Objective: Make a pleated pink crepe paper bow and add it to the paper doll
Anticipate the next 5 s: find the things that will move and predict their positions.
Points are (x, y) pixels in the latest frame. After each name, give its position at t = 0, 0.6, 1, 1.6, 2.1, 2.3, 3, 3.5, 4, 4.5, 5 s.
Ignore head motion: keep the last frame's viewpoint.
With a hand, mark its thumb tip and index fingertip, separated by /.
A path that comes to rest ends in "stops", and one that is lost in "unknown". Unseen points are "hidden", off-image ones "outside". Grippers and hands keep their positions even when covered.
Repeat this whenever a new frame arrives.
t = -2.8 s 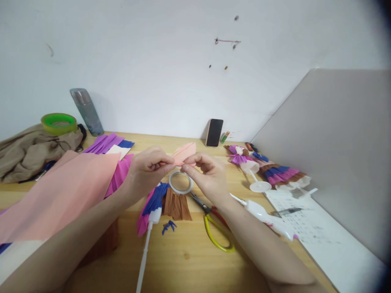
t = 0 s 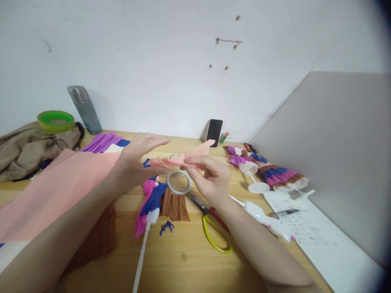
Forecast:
small pleated pink crepe paper piece: (182, 160) (173, 167) (170, 167) (180, 154) stops
left hand: (172, 170)/(172, 145) (172, 167)/(179, 160) (169, 158)/(162, 159) (169, 184)/(174, 140) (175, 165)/(171, 161) (172, 162)/(169, 158) (175, 167)/(172, 166) (174, 166)/(169, 161) (172, 161)/(165, 162) stops
right hand: (186, 166)/(182, 166) (176, 177)/(170, 178) (176, 177)/(171, 177) (183, 163)/(181, 162) (180, 164)/(181, 158) (181, 164)/(183, 160) (184, 164)/(180, 167) (184, 164)/(181, 166) (182, 163)/(183, 164) (185, 162)/(191, 166) (187, 161)/(192, 163)

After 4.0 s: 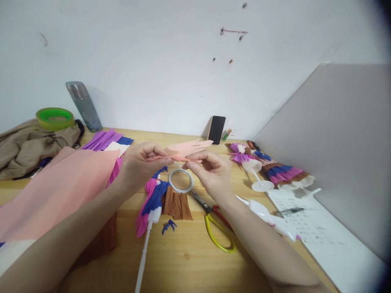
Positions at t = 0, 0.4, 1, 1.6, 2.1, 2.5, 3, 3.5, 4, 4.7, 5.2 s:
left hand: (174, 159)/(166, 160) (174, 159)/(166, 160) (175, 159)/(165, 159) (169, 157)/(168, 149) (167, 156)/(170, 151) (168, 153)/(172, 154) (166, 154)/(171, 157) (173, 157)/(170, 158) (169, 158)/(174, 151) (166, 154)/(172, 156) (169, 158)/(169, 159)
right hand: (184, 161)/(185, 162) (188, 160)/(194, 164) (189, 159)/(195, 162) (187, 159)/(188, 151) (187, 158)/(185, 154) (187, 157)/(184, 159) (187, 157)/(186, 161) (186, 158)/(191, 161) (187, 158)/(184, 154) (187, 157)/(184, 159) (187, 157)/(186, 159)

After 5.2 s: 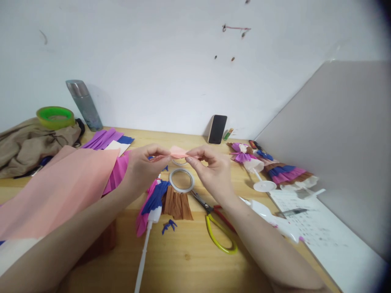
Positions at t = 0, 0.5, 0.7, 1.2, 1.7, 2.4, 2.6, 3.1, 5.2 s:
small pleated pink crepe paper piece: (178, 153) (179, 153) (179, 154) (178, 155) (176, 158) (177, 160) (177, 160) (178, 157) (175, 168)
left hand: (170, 157)/(170, 158) (172, 157)/(169, 157) (174, 159)/(169, 159) (174, 159)/(171, 150) (172, 159)/(179, 159) (167, 159)/(172, 163) (165, 159)/(170, 161) (165, 159)/(167, 158) unknown
right hand: (188, 156)/(187, 158) (188, 157)/(191, 160) (188, 157)/(191, 160) (187, 159)/(186, 148) (188, 160)/(179, 158) (184, 161)/(187, 167) (183, 161)/(190, 168) (183, 160)/(188, 159) (178, 162)/(179, 158)

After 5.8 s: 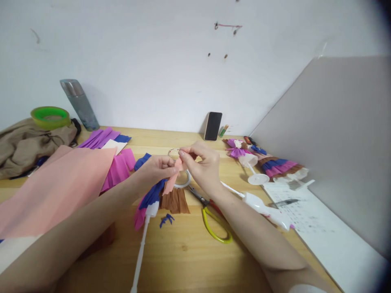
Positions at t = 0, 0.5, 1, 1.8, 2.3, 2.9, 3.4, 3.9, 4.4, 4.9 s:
small pleated pink crepe paper piece: (175, 172) (175, 164) (166, 154) (169, 157) (173, 162) (176, 165) stops
scissors with yellow and red handles: (208, 210) (208, 210) (208, 210) (216, 190) (193, 186) (191, 191) stops
left hand: (183, 170)/(174, 173) (183, 167)/(174, 170) (174, 158)/(166, 158) (175, 159)/(168, 161) (179, 164)/(174, 163) (181, 168)/(176, 168) (181, 169)/(176, 169) (181, 169)/(177, 170) (181, 169)/(176, 169) (180, 165)/(175, 166)
right hand: (181, 151)/(181, 160) (196, 137)/(191, 143) (195, 180)/(197, 186) (209, 203)/(207, 176) (185, 194)/(182, 172) (187, 196)/(183, 190) (186, 192)/(184, 192) (184, 191)/(178, 188) (183, 190)/(179, 187) (183, 192)/(183, 193)

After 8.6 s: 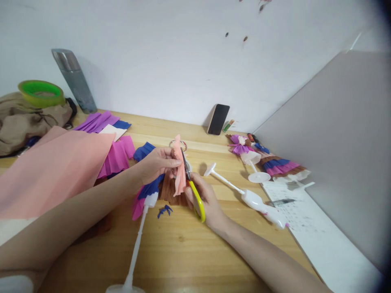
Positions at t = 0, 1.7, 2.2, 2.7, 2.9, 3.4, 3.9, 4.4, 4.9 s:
small pleated pink crepe paper piece: (179, 164) (165, 146) (161, 139) (167, 167) (171, 165) (176, 147) (182, 147) (181, 153) (184, 155)
scissors with yellow and red handles: (192, 186) (193, 183) (200, 211) (202, 217) stops
left hand: (185, 164)/(179, 164) (169, 143)/(164, 144) (163, 131)/(159, 133) (171, 167)/(185, 148) (172, 166)/(184, 155) (187, 160)/(183, 159) (187, 158)/(187, 163) (178, 143)/(184, 150) (188, 157)/(183, 170)
right hand: (184, 187)/(181, 186) (182, 187)/(182, 180) (207, 205)/(200, 206) (178, 159)/(158, 175) (172, 162)/(164, 174) (181, 157)/(184, 164) (178, 156)/(185, 164) (179, 160)/(180, 165) (184, 159)/(183, 163)

